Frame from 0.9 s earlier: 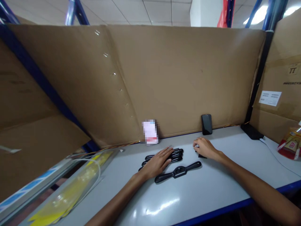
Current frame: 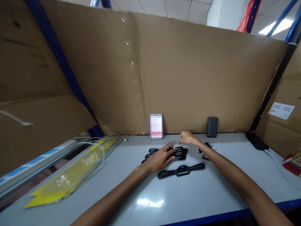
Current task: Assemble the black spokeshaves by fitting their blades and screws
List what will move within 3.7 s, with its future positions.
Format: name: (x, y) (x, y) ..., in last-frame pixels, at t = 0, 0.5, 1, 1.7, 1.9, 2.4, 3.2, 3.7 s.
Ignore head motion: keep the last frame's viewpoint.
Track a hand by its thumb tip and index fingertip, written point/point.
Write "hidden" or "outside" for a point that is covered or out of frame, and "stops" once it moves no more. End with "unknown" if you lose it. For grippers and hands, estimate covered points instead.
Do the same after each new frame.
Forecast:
brownish steel blade: (179, 148) (182, 147) (182, 148) (189, 144) (193, 141) (196, 142) stops
left hand: (174, 158)/(177, 150) (175, 158)/(179, 150) (172, 159)/(178, 151) (172, 156)/(175, 146) (173, 154)/(175, 145) (177, 152)/(179, 144) stops
right hand: (178, 144)/(180, 142) (184, 147)/(186, 145) (186, 150)/(180, 147) (190, 149)/(191, 145) (192, 146)/(191, 142) (198, 150)/(196, 150) (210, 142)/(209, 143) (212, 141)/(210, 143)

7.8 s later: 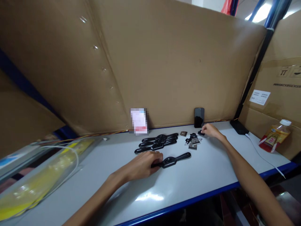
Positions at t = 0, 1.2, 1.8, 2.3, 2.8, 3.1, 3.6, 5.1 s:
black spokeshave body: (169, 162) (176, 159) stops
slotted silver blade: hidden (199, 138) (175, 154) (177, 158) stops
left hand: (155, 167)/(157, 166) (165, 163)/(169, 163) (160, 164)/(168, 163) (161, 163)/(168, 162) (161, 163)/(168, 163) stops
right hand: (202, 133)/(203, 134) (200, 140)/(199, 137) (178, 153)/(180, 153) (177, 155)/(178, 157) (177, 155)/(178, 158) (178, 155)/(177, 157) (178, 151)/(178, 154) (181, 147)/(180, 149)

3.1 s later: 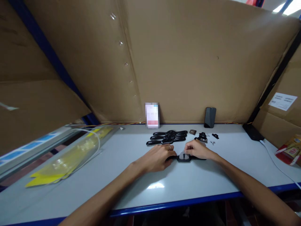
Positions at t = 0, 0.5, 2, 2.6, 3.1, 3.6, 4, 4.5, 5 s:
black blade clamp cap: hidden hidden (188, 148) (185, 156) stops
small silver thumbscrew: hidden hidden hidden hidden hidden (211, 142) (203, 140) (185, 151) (184, 154)
right hand: (185, 152)/(185, 155) (186, 148)/(186, 151) (189, 145)/(189, 147) (191, 139)/(188, 140) (217, 138)/(217, 140) (215, 144)/(214, 144) (204, 142)/(203, 142) (185, 151)/(184, 151) (184, 153)/(184, 154)

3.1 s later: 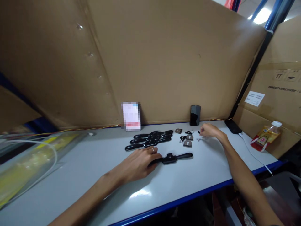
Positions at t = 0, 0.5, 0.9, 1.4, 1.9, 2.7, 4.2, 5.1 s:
small silver thumbscrew: hidden (197, 139) (189, 139) (170, 152) (169, 154) (169, 155) hidden (168, 155)
right hand: (202, 135)/(202, 137) (200, 141)/(199, 141) (190, 141)/(189, 140) (170, 152)/(169, 151) (169, 154)/(170, 155) (168, 154)/(169, 156) (168, 151)/(179, 156) (169, 154)/(167, 156)

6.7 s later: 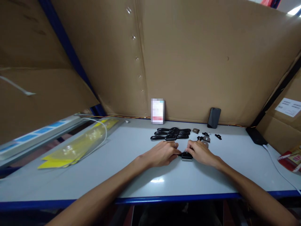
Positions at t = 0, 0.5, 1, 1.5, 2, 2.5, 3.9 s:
right hand: (187, 149)/(188, 152) (188, 148)/(191, 153) (186, 151)/(185, 152) (185, 151)/(189, 158) (185, 149)/(190, 156) (186, 149)/(192, 156) (190, 146)/(194, 152)

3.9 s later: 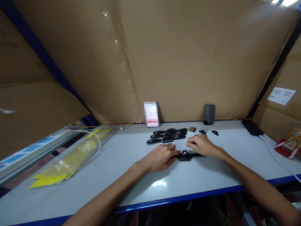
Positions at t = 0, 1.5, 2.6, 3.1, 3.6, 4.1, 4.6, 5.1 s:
left hand: (174, 157)/(180, 155) (174, 157)/(180, 156) (174, 157)/(181, 155) (177, 157)/(183, 151) (179, 157)/(182, 150) (178, 158)/(183, 152) (181, 161)/(183, 151) (182, 161)/(183, 153)
right hand: (187, 145)/(192, 151) (185, 145)/(192, 153) (187, 149)/(190, 152) (195, 155)/(193, 155) (194, 153)/(193, 155) (195, 155)/(194, 155) (195, 155)/(192, 156) (193, 153)/(192, 155)

